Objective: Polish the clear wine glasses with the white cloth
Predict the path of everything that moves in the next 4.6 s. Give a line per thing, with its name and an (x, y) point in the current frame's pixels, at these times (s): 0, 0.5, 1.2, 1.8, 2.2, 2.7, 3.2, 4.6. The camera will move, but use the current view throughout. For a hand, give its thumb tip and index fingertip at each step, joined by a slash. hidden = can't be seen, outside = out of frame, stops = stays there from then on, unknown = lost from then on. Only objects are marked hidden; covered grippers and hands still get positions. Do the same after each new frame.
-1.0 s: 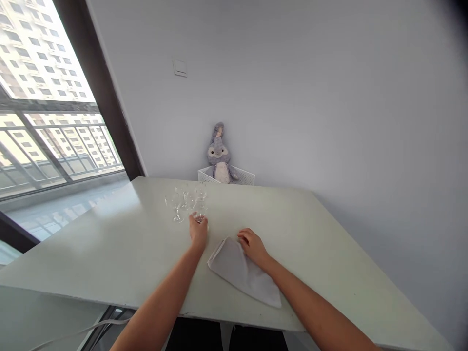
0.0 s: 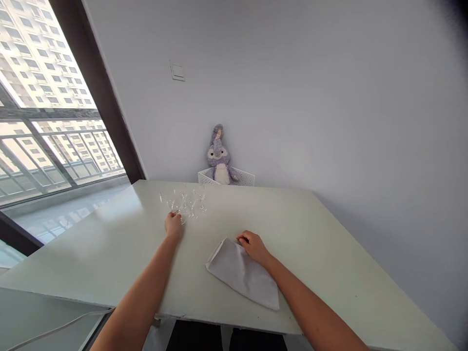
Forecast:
white cloth: (242, 274) (242, 274) (238, 263) (252, 241) (276, 228) (277, 231) (277, 231) (264, 236)
clear wine glass: (195, 206) (195, 206) (195, 206) (200, 201) (207, 203) (205, 205) (206, 205) (218, 209)
left hand: (179, 216)/(177, 212) (214, 201)/(212, 198) (198, 214)/(183, 212) (202, 210)/(198, 205) (209, 216)/(209, 209) (208, 214)/(208, 209) (209, 214)/(208, 209) (211, 208)/(216, 210)
right hand: (242, 239)/(236, 241) (241, 239)/(236, 240) (221, 270)/(223, 263) (235, 241)/(234, 236) (264, 224)/(265, 221) (265, 224)/(265, 221) (265, 224)/(265, 220) (263, 219)/(263, 225)

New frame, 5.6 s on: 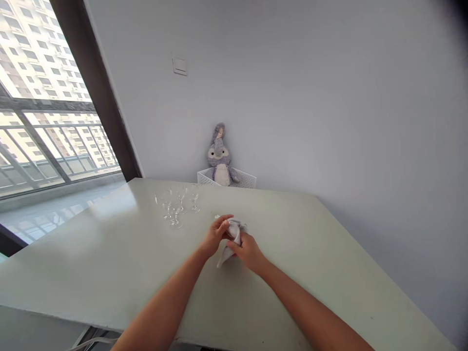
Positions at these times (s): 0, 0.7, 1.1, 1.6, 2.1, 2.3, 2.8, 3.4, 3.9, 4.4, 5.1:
white cloth: (231, 239) (236, 229) (238, 229) (235, 232) (231, 241) (233, 233) (239, 238) (240, 245) (258, 220) (250, 236) (256, 231)
clear wine glass: (227, 225) (234, 224) (233, 228) (227, 223) (228, 226) (228, 223) (235, 225) (236, 226) (222, 223) (242, 232) (249, 227)
left hand: (229, 221)/(234, 217) (231, 224)/(233, 213) (225, 224)/(236, 223) (236, 228)/(232, 214) (231, 221)/(234, 223) (233, 223)/(231, 210) (241, 232)/(239, 217) (239, 230)/(240, 218) (223, 216)/(225, 214) (241, 231)/(247, 227) (238, 234)/(239, 233)
right hand: (230, 238)/(228, 237) (236, 235)/(233, 233) (231, 237)/(232, 235) (244, 214)/(234, 222) (236, 222)/(229, 227) (240, 218)/(236, 222) (245, 224)/(242, 230) (246, 231)/(238, 232) (257, 233)/(253, 217) (256, 238)/(247, 226) (261, 223)/(258, 225)

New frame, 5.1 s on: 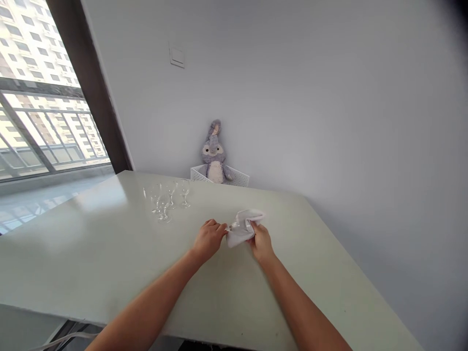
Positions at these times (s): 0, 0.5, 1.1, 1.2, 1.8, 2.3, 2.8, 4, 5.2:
white cloth: (244, 228) (241, 219) (234, 224) (241, 223) (228, 253) (213, 246) (219, 245) (209, 254) (249, 243)
clear wine glass: (238, 224) (238, 222) (235, 221) (239, 218) (217, 223) (201, 213) (223, 228) (304, 207) (304, 207)
clear wine glass: (186, 195) (186, 195) (186, 195) (186, 195) (186, 195) (186, 195) (186, 195) (186, 195) (220, 210)
left hand: (226, 231)/(227, 230) (232, 239)/(232, 238) (230, 239)/(232, 244) (230, 235)/(233, 235) (216, 216)/(223, 213) (206, 209)/(202, 205) (230, 233)/(220, 214) (190, 200)/(179, 202) (216, 209)/(213, 207)
right hand: (249, 220)/(246, 222) (233, 235)/(231, 222) (233, 229)/(232, 227) (238, 228)/(237, 227) (234, 235)/(228, 242) (221, 254)/(213, 248) (230, 235)/(228, 230) (281, 222)/(277, 221) (251, 223)/(247, 222)

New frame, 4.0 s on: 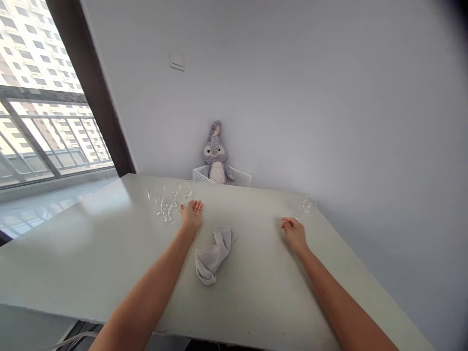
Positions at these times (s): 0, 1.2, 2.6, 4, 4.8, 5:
white cloth: (214, 255) (253, 243) (248, 248) (238, 241) (250, 250) (243, 241)
clear wine glass: (188, 197) (224, 211) (233, 227) (235, 232) (241, 225) (240, 229)
left hand: (193, 201)/(182, 204) (219, 210)/(216, 209) (235, 228)/(229, 220) (233, 226)/(238, 228) (242, 237)/(241, 220) (239, 233)/(238, 223)
right hand: (284, 222)/(281, 221) (255, 224)/(251, 223) (255, 231)/(250, 226) (236, 244)/(233, 242) (255, 224)/(247, 229) (244, 234)/(241, 233)

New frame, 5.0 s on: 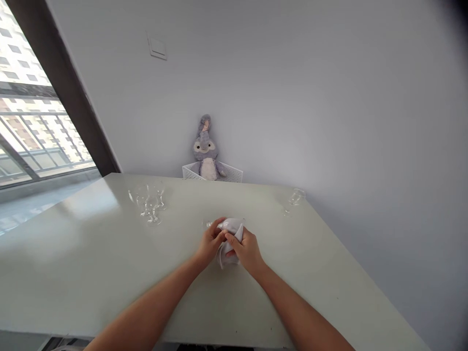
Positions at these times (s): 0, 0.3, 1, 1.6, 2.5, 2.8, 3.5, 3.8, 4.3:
white cloth: (231, 238) (233, 249) (243, 242) (236, 221) (237, 225) (230, 230) (208, 244) (211, 251) (222, 246)
clear wine glass: (224, 227) (225, 224) (233, 228) (232, 222) (238, 215) (223, 220) (189, 206) (201, 212) (261, 207)
left hand: (227, 230)/(226, 220) (227, 230)/(227, 218) (221, 231)/(220, 233) (220, 231)/(219, 235) (228, 232)/(230, 234) (222, 222)/(221, 213) (199, 208)/(187, 201) (210, 222)/(194, 206) (235, 243)/(231, 221)
right hand: (230, 232)/(228, 230) (234, 227)/(229, 229) (240, 235)/(236, 231) (232, 231)/(227, 221) (237, 224)/(235, 223) (228, 233)/(229, 235) (211, 261)/(208, 240) (228, 239)/(223, 232) (252, 213)/(250, 213)

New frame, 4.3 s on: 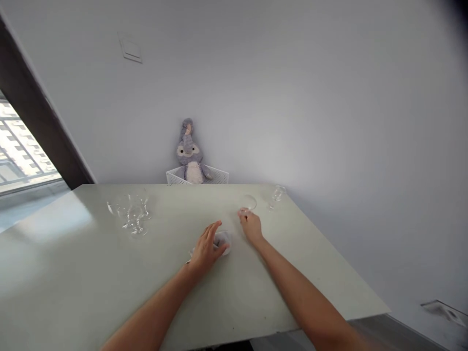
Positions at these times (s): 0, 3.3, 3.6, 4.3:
white cloth: (218, 245) (218, 245) (218, 245) (219, 235)
clear wine glass: (248, 206) (261, 199) stops
clear wine glass: (136, 221) (157, 213) (164, 213) (182, 215)
left hand: (225, 244)/(220, 222) (147, 211)/(156, 213) (155, 211)/(162, 212) (178, 213)/(180, 210)

